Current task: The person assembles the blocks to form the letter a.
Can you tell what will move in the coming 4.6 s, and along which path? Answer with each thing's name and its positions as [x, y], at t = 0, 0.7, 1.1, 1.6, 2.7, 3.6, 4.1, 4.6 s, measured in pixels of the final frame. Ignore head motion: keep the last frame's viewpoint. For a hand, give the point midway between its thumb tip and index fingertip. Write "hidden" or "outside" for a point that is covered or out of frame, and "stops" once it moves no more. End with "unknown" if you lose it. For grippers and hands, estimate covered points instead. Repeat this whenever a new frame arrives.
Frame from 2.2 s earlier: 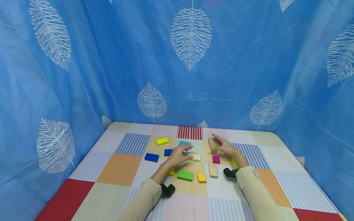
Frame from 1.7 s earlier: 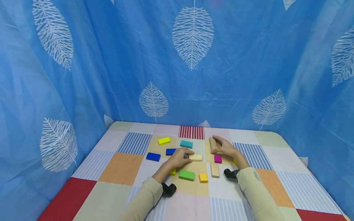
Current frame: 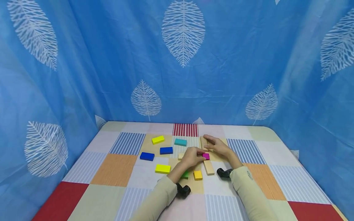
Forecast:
right hand: [206, 141] [205, 144] [206, 144] [205, 145] [205, 145] [205, 147] stops

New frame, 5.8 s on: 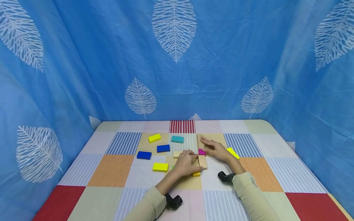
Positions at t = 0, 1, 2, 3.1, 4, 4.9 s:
pale cream wooden block: [179, 155] [179, 155] [179, 155] [179, 155] [190, 152] [192, 152]
left hand: [202, 162] [202, 162] [202, 162] [190, 150] stops

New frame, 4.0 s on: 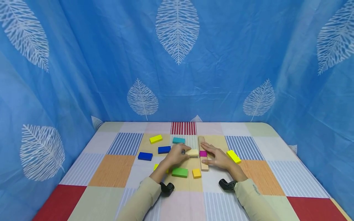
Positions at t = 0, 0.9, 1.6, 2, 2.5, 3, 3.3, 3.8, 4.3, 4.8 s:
dark blue block: [164, 150] [164, 150] [164, 150] [165, 149] [178, 153] stops
left hand: [192, 153] [193, 153] [167, 146] [168, 149] [181, 152] [182, 153] [182, 153] [180, 138] [179, 140] [180, 137]

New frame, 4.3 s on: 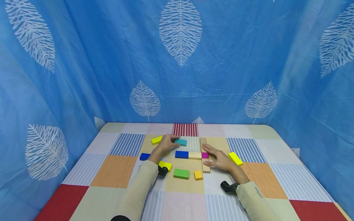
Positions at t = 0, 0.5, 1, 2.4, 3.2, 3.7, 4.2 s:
teal block: [181, 142] [182, 139] [193, 139] [195, 141] stops
left hand: [181, 141] [182, 138] [193, 139] [197, 140] [163, 134] [160, 141] [160, 140]

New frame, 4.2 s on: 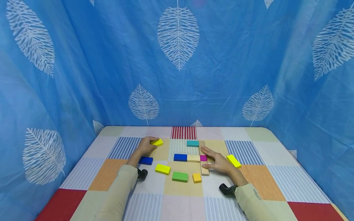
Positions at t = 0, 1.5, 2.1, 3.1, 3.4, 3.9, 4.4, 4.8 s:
yellow rectangular block: [157, 143] [180, 143] stops
left hand: [159, 143] [182, 143] [178, 144] [179, 144] [180, 144] [180, 144] [180, 143] [179, 138]

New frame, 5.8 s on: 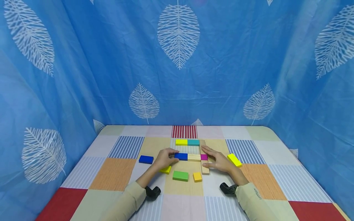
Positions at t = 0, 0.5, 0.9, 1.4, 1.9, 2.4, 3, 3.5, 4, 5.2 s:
dark blue block: [146, 160] [146, 160] [146, 160] [146, 160] [146, 160] [146, 160] [146, 158] [152, 159] [154, 161] [169, 163]
left hand: [180, 156] [180, 156] [178, 156] [168, 167] [167, 176] [159, 160] [151, 158] [157, 159] [159, 161] [170, 163]

